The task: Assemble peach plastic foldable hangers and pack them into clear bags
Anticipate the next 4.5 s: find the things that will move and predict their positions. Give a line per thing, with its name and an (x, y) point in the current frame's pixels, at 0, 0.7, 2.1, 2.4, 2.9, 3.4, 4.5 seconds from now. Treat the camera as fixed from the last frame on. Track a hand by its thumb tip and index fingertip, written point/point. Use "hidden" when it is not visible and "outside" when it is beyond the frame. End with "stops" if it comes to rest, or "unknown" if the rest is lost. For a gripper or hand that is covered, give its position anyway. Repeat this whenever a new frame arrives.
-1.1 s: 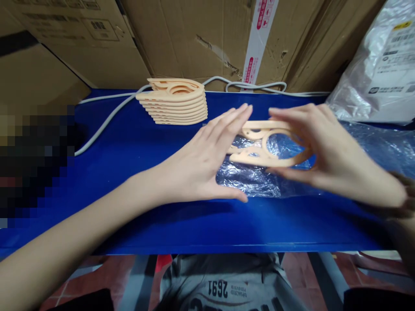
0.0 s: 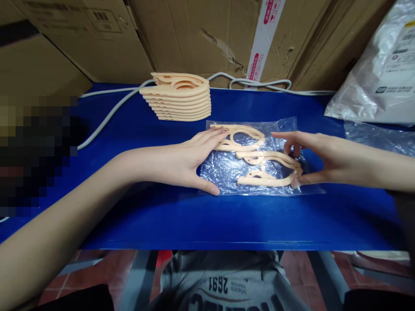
peach foldable hanger: (269, 169) (248, 169) (238, 170) stops
peach foldable hanger: (180, 81) (180, 81) (180, 81) (180, 81) (181, 83) (179, 74) (254, 140)
left hand: (225, 196)/(228, 131) (230, 189)/(232, 147) (233, 152)/(230, 127) (206, 98)/(191, 46) (177, 92)/(166, 55) (182, 93)/(171, 40) (239, 157)/(254, 117)
right hand: (290, 180)/(272, 134) (278, 175)/(260, 134) (276, 152)/(268, 127) (283, 148)/(276, 121) (288, 140)/(280, 117) (287, 139)/(281, 120) (280, 141)/(275, 114)

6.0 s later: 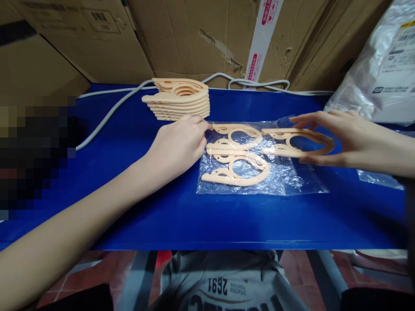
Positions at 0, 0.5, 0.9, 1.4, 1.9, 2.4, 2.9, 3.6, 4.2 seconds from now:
peach foldable hanger: (298, 143) (264, 141) (249, 137) (241, 135) (237, 134) stops
peach foldable hanger: (178, 89) (178, 89) (178, 89) (178, 89) (178, 89) (178, 89) (178, 89) (180, 89) (240, 107)
left hand: (200, 135)/(210, 131) (198, 132)/(209, 127) (199, 129)/(210, 124) (199, 129)/(212, 123) (199, 129)/(212, 121) (198, 127)/(210, 118) (199, 116)/(208, 110) (175, 107)/(174, 69) (229, 136)/(231, 83)
right hand: (298, 156)/(288, 127) (271, 157)/(269, 119) (268, 150)/(268, 115) (262, 144)/(256, 116) (259, 143)/(257, 105) (259, 143)/(260, 111) (261, 143)/(259, 113) (273, 138)/(269, 118) (297, 113)/(290, 112)

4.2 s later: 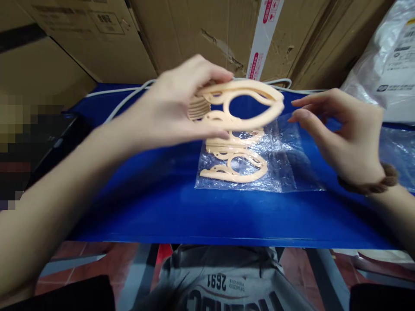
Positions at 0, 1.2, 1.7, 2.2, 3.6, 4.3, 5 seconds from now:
peach foldable hanger: (239, 105) (251, 141) (291, 122) hidden hidden (270, 165) (244, 166)
left hand: (227, 133)/(230, 81) (245, 164)/(260, 117) (231, 181)/(246, 111) (206, 177)/(226, 126) (201, 169)/(223, 127) (200, 172)/(224, 127) (204, 170)/(224, 127)
right hand: (296, 111)/(290, 110) (259, 170)/(257, 118) (296, 150)/(299, 84) unknown

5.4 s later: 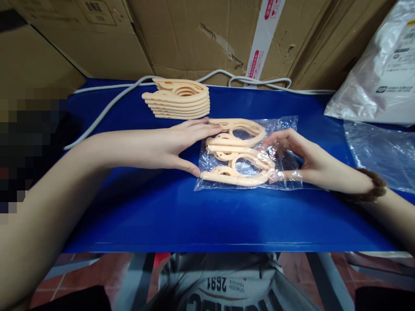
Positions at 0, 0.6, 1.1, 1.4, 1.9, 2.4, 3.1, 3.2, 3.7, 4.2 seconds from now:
left hand: (205, 170)/(224, 128) (204, 170)/(225, 128) (204, 175)/(225, 129) (201, 176)/(226, 128) (200, 163)/(226, 126) (214, 151)/(232, 126) (212, 129)/(221, 109) (205, 107)/(205, 84) (171, 101)/(166, 65) (170, 105)/(168, 70)
right hand: (270, 178)/(262, 146) (267, 176)/(256, 146) (266, 180)/(253, 147) (266, 179)/(254, 146) (268, 178)/(255, 146) (271, 177)/(260, 150) (272, 175)/(261, 146) (276, 171)/(263, 140) (291, 145)/(285, 112) (289, 146)/(281, 118)

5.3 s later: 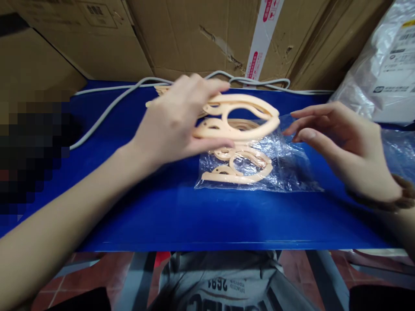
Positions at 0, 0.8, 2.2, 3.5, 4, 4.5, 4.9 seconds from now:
peach foldable hanger: (237, 117) (259, 141) (326, 108) (264, 151) (258, 151) (251, 149) (240, 149)
clear plastic bag: (256, 162) (256, 162) (256, 162) (251, 153) stops
left hand: (232, 150)/(223, 85) (246, 172)/(262, 110) (236, 165)/(241, 111) (239, 165)/(241, 127) (239, 170)/(241, 132) (239, 167)/(239, 134) (239, 166)/(239, 134)
right hand: (296, 132)/(291, 117) (281, 150)/(277, 123) (316, 135)/(336, 72) (277, 175)/(267, 127) (280, 169)/(270, 121) (283, 161)/(272, 121) (269, 162)/(262, 126)

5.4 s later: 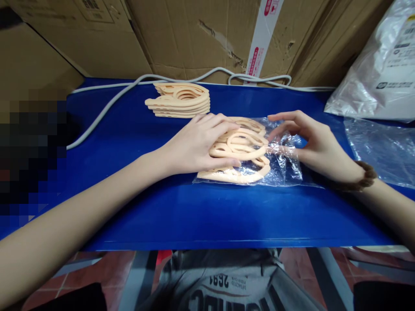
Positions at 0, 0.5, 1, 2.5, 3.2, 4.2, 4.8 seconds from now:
peach foldable hanger: (240, 144) (240, 143) (240, 143) (237, 144) (234, 95) (240, 90) (239, 89)
clear plastic bag: (253, 152) (264, 156) (265, 155) (242, 151) (240, 102) (243, 96) (241, 96)
clear plastic bag: (383, 150) (383, 150) (383, 150) (383, 150) (383, 150) outside (280, 170)
left hand: (242, 166)/(245, 131) (271, 202)/(274, 146) (271, 206)/(281, 162) (268, 183)/(263, 181) (250, 119)/(254, 117) (248, 127)/(258, 113) (231, 172)/(236, 136)
right hand: (271, 151)/(267, 120) (286, 135)/(289, 111) (297, 119)/(293, 95) (262, 168)/(246, 133) (242, 92)/(243, 86) (370, 148)/(353, 135) (232, 191)/(233, 145)

